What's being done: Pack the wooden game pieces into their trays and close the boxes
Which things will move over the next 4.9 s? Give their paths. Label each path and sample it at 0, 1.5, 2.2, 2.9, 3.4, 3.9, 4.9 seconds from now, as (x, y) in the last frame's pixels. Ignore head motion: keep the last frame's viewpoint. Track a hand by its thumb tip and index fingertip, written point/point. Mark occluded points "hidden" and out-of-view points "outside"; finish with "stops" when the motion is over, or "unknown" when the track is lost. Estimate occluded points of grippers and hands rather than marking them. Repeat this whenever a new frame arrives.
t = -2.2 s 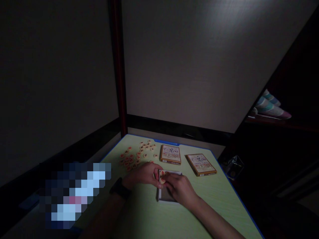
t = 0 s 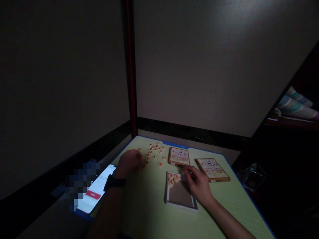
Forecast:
round wooden game piece: hidden hidden (160, 164) (179, 170) (183, 180) (180, 188) (176, 185)
left hand: (139, 159)/(140, 160) (153, 173)/(156, 167) (162, 166)/(160, 165) (180, 174)/(181, 169) (177, 172)/(177, 171) (168, 166)/(168, 171) (169, 169)/(168, 175)
right hand: (185, 171)/(183, 170) (186, 171)/(183, 168) (187, 170)/(185, 169) (183, 177)/(178, 169) (180, 181)/(179, 182) (183, 190)/(177, 194) (179, 187)/(178, 188)

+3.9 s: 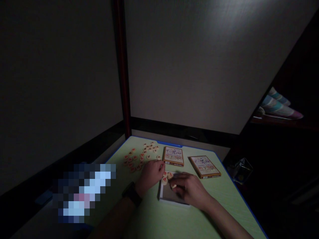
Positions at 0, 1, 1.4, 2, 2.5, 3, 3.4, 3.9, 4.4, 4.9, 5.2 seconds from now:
round wooden game piece: hidden hidden hidden hidden (154, 151) (174, 179) (173, 181) (169, 183) stops
left hand: (162, 165)/(163, 170) (164, 168)/(162, 175) (163, 167)/(162, 173) (135, 149)/(136, 149) (153, 153)/(153, 150) (173, 180)/(170, 170) (159, 160)/(156, 164) (164, 164)/(163, 170) (165, 166)/(164, 172) (156, 157)/(156, 161) (142, 156)/(141, 158)
right hand: (177, 188)/(171, 192) (174, 185)/(172, 187) (173, 185)/(171, 187) (174, 175)/(175, 181) (178, 173)/(175, 167) (176, 179)/(170, 175) (174, 181)/(171, 180) (170, 187)/(169, 182) (170, 185)/(168, 180) (170, 184)/(170, 180) (175, 175)/(177, 181)

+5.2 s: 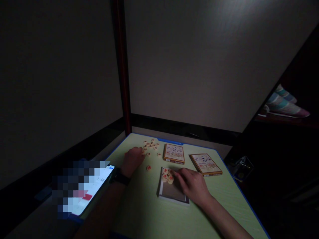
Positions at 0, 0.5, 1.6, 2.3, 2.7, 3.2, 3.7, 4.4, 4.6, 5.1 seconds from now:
round wooden game piece: hidden hidden (151, 147) (178, 169) (179, 167) (165, 184) (163, 186) (164, 185) (164, 185) hidden
round wooden game piece: hidden hidden hidden hidden (174, 167) (167, 159) (166, 162) (172, 167) (172, 169) (165, 186)
left hand: (143, 153)/(141, 155) (144, 156)/(141, 156) (150, 149)/(152, 146) (176, 171)/(180, 168) (174, 169)/(178, 165) (165, 161)/(170, 155) (165, 163)/(168, 158) (174, 172)/(174, 159) (173, 179)/(175, 164) (162, 165)/(161, 167)
right hand: (176, 173)/(178, 179) (178, 172)/(178, 177) (176, 173)/(177, 178) (176, 169)/(177, 167) (178, 166)/(178, 166) (170, 188)/(168, 188) (168, 192)/(165, 191) (176, 173)/(172, 164) (175, 176)/(169, 171) (167, 187)/(161, 185)

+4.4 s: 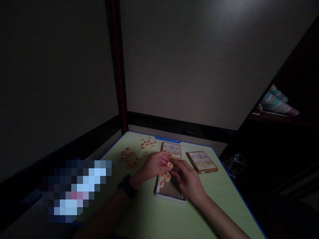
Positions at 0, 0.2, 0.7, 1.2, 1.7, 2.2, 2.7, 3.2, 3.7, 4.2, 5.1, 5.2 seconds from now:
round wooden game piece: (169, 165) (169, 167) (162, 183) stops
left hand: (171, 170)/(172, 157) (171, 176)/(172, 162) (159, 163)/(159, 165) (159, 163)/(158, 166) (142, 140)/(141, 145) (128, 159)/(129, 160) (122, 159)/(126, 157) (121, 153)/(122, 154) (131, 154)/(129, 158) (134, 154)/(133, 154) (133, 145)/(135, 147) (136, 146)/(138, 148)
right hand: (173, 171)/(169, 162) (172, 174)/(166, 169) (164, 185)/(158, 183) (166, 187)/(159, 182) (166, 180)/(162, 178) (174, 171)/(170, 171) (173, 174)/(167, 172) (171, 176)/(165, 173) (172, 175)/(167, 173) (166, 164)/(162, 165) (144, 149)/(141, 146) (149, 150)/(147, 150)

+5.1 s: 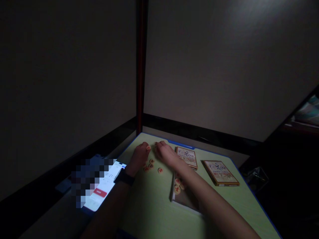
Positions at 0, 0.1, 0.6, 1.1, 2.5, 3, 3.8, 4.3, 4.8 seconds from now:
round wooden game piece: (149, 148) (151, 148) (165, 155) (169, 160) (170, 163) (178, 172) (187, 191) (183, 190) (184, 191)
round wooden game piece: hidden (162, 152) (182, 192) (183, 191) (180, 192) (183, 193) hidden hidden hidden
left hand: (148, 147)/(149, 149) (151, 148)/(152, 150) (163, 157)/(166, 154) (168, 161)/(170, 160) (169, 165)/(170, 165) (179, 178)/(180, 170) (176, 184)/(170, 180) (175, 196)/(170, 187) (166, 169)/(162, 170)
right hand: (158, 152)/(156, 149) (164, 154)/(162, 154) (188, 196)/(184, 184) (192, 200)/(186, 197) (183, 196)/(182, 194) (186, 186)/(180, 176) (186, 196)/(184, 191) (183, 198)/(181, 187) (183, 196)/(183, 188)

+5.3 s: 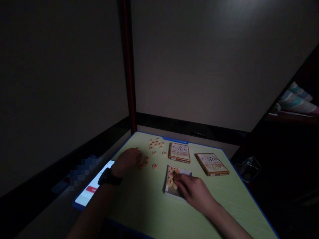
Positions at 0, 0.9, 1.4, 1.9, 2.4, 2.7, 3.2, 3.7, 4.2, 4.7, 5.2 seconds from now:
round wooden game piece: hidden hidden (162, 153) (181, 178) (178, 190) (175, 192) (177, 193) (170, 191) stops
left hand: (139, 158)/(140, 162) (142, 156)/(143, 158) (162, 154)/(162, 154) (178, 177)/(174, 174) (173, 191)/(165, 183) (171, 189)/(165, 184) (166, 190)/(163, 183) (167, 191)/(163, 184) (153, 161)/(152, 162) (140, 167)/(142, 162) (138, 164)/(140, 159)
right hand: (178, 182)/(175, 183) (181, 177)/(178, 177) (182, 175)/(178, 171) (181, 180)/(177, 178) (181, 194)/(175, 195) (180, 194)/(175, 198) (185, 193)/(180, 196) (178, 195)/(174, 198) (175, 193)/(177, 198) (176, 199)/(175, 199) (175, 191)/(176, 195)

